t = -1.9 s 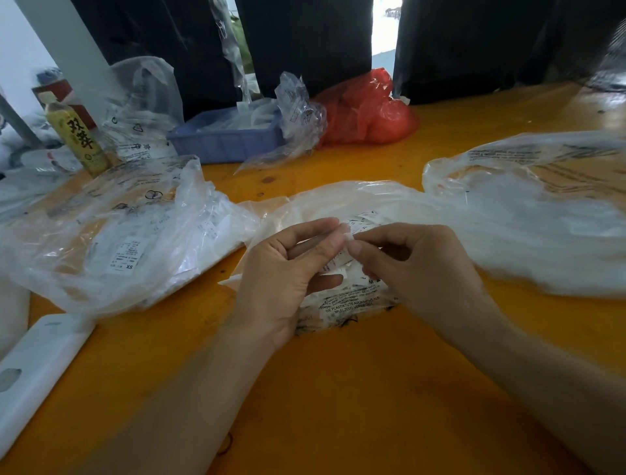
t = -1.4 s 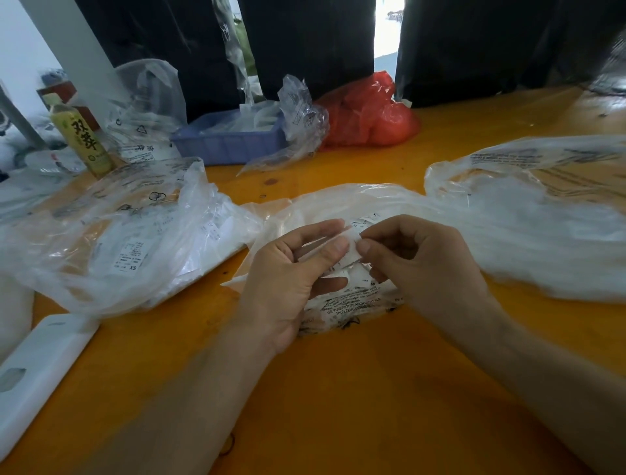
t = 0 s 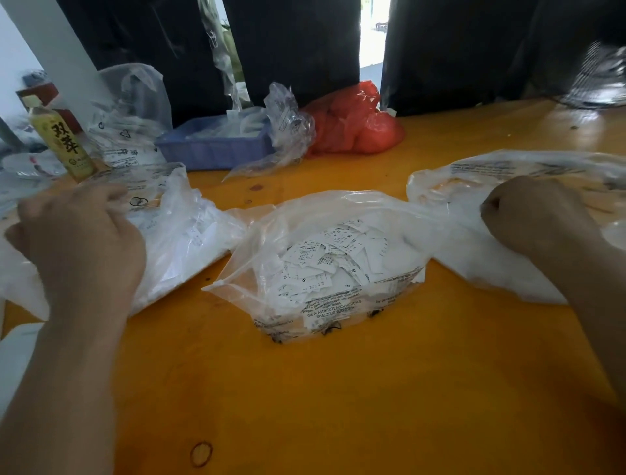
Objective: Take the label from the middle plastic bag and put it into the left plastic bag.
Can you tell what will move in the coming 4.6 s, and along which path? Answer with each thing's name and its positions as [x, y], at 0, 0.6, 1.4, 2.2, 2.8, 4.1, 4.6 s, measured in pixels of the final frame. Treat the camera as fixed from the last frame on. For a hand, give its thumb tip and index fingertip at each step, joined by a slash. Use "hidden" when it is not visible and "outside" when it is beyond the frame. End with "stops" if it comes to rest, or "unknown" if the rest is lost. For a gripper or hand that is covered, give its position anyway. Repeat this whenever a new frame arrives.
white printed label: hidden hidden hidden hidden hidden [348, 239] [352, 224]
small clear plastic sleeve: hidden hidden [337, 240] [324, 238] [309, 244] [320, 250] [323, 253]
left hand: [103, 210]/[115, 190] [291, 247]/[323, 245] [332, 238]/[334, 234] [299, 232]/[300, 223] [298, 241]/[302, 232] [304, 246]/[309, 234] [315, 248]/[321, 237]
right hand: [499, 198]/[507, 226] [496, 175]/[504, 199] [346, 230]/[352, 247] [350, 219]/[344, 230] [336, 241]/[347, 250] [365, 235]/[370, 234] [365, 219]/[373, 212]

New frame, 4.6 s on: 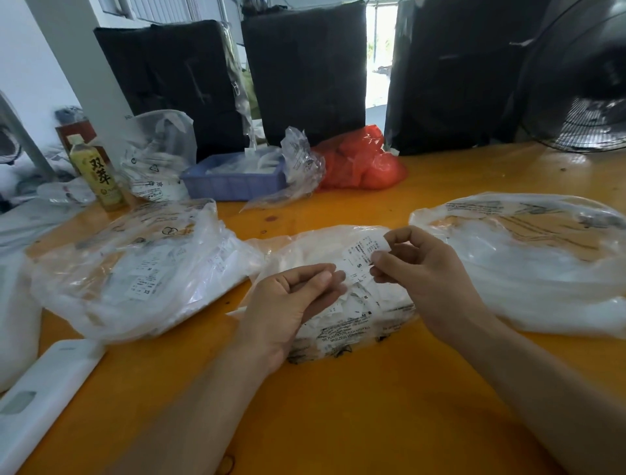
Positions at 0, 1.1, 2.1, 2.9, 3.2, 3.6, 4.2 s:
white printed label: [362, 257] [346, 269] [328, 284] [328, 281] [308, 244] hidden hidden
small clear plastic sleeve: [335, 281] [325, 279] [326, 284] [328, 281] [308, 244] hidden hidden
left hand: [329, 277]/[333, 267] [321, 265]/[326, 260] [325, 267]/[326, 259] [332, 280]/[326, 260] [297, 256]/[304, 241] [141, 269]/[153, 263] [338, 236]/[351, 240]
right hand: [373, 252]/[380, 247] [355, 268]/[365, 267] [342, 280]/[341, 278] [346, 273]/[351, 279] [370, 249]/[377, 243] [499, 253]/[483, 261] [506, 231]/[490, 225]

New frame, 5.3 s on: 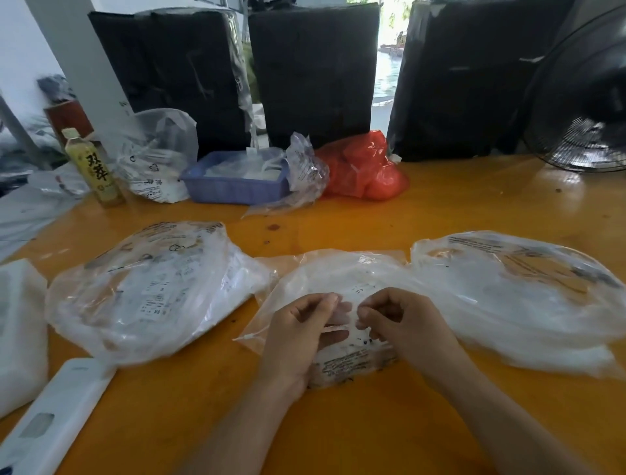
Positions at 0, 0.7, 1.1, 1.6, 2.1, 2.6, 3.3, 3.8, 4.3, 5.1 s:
white printed label: hidden hidden hidden hidden hidden [371, 297] [364, 293] [369, 299] [365, 307] [344, 309]
small clear plastic sleeve: [344, 316] [357, 310] [361, 309] [350, 332] [330, 307] [328, 311] [329, 312] [332, 306] [336, 311] [340, 310]
left hand: [333, 294]/[342, 296] [357, 317]/[349, 311] [359, 317]/[353, 313] [360, 330]/[358, 312] [324, 298]/[324, 293] [325, 297]/[322, 290] [327, 296]/[327, 291] [326, 293]/[325, 291] [341, 296]/[333, 291] [338, 297]/[334, 292]
right hand: [359, 307]/[359, 311] [370, 290]/[367, 293] [370, 286]/[369, 299] [355, 331]/[352, 329] [355, 297]/[349, 297] [374, 299]/[382, 279] [374, 292]/[372, 295] [366, 298]/[365, 290] [359, 304]/[364, 289] [357, 304]/[359, 302]

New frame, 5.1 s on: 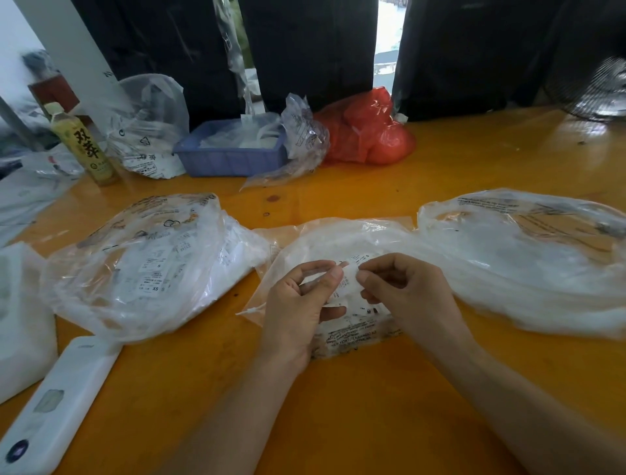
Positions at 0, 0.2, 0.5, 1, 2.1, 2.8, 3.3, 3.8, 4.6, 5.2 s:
white printed label: [346, 278] [336, 282] [348, 277] [156, 257] hidden hidden hidden hidden hidden hidden
small clear plastic sleeve: [342, 280] [336, 282] [348, 277] [156, 257] hidden hidden hidden hidden hidden hidden
small clear plastic sleeve: hidden hidden hidden hidden hidden [368, 272] [341, 277] [348, 278] stops
left hand: [339, 267]/[336, 261] [332, 261]/[332, 259] [337, 266]/[334, 255] [135, 261]/[143, 246] [187, 228]/[203, 211] [363, 280]/[362, 268] [340, 275]/[337, 265] [351, 274]/[345, 265] [333, 273]/[336, 263] [336, 271]/[343, 265]
right hand: [360, 273]/[362, 270] [353, 275]/[348, 269] [367, 266]/[369, 265] [493, 237]/[485, 232] [505, 213]/[508, 221] [374, 259]/[376, 251] [504, 245]/[522, 246] [340, 284]/[341, 276] [374, 261]/[373, 264] [401, 239]/[399, 247]

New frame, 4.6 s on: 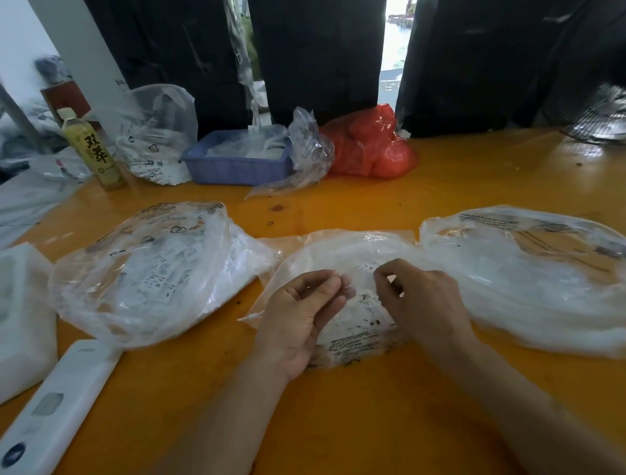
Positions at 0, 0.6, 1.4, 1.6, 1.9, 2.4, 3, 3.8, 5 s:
white printed label: hidden [396, 262] [385, 275] [386, 276] [386, 276] [377, 295] [362, 287] [342, 274] hidden
small clear plastic sleeve: [346, 287] [350, 287] [352, 287] [353, 289] [357, 291] [357, 304] [355, 293] [342, 274] hidden
left hand: [338, 284]/[341, 274] [341, 282]/[347, 276] [351, 286]/[353, 276] [351, 288]/[352, 278] [355, 288]/[356, 279] [356, 290]/[357, 281] [349, 283]/[347, 272] [332, 279]/[330, 250] [362, 274]/[369, 263]
right hand: [377, 273]/[377, 276] [406, 252]/[403, 260] [382, 276]/[377, 263] [385, 275]/[376, 264] [387, 271]/[378, 262] [373, 287]/[357, 264] [378, 272]/[377, 267] [381, 268]/[385, 260] [429, 236]/[414, 246]

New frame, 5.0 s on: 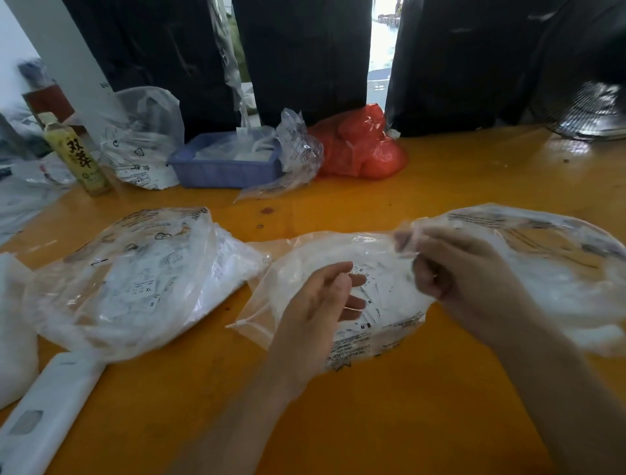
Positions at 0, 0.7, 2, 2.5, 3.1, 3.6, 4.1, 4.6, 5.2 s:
white printed label: hidden hidden hidden hidden [380, 280] [394, 250] [373, 277] [367, 281] [351, 301]
small clear plastic sleeve: [403, 240] [350, 301] [345, 294] [339, 294] [345, 296] [346, 293] [347, 292] [349, 294] [343, 304]
left hand: [349, 279]/[357, 266] [343, 291]/[350, 297] [339, 291]/[344, 285] [334, 287]/[343, 281] [340, 291]/[346, 284] [339, 295]/[345, 281] [342, 291]/[345, 273] [339, 286]/[346, 282] [341, 290]/[346, 281]
right hand: [416, 238]/[402, 248] [360, 280]/[359, 291] [362, 281]/[361, 276] [357, 280]/[361, 278] [367, 288]/[386, 293] [390, 251]/[384, 260] [380, 267]/[370, 260] [380, 269]/[370, 264] [359, 284]/[363, 259]

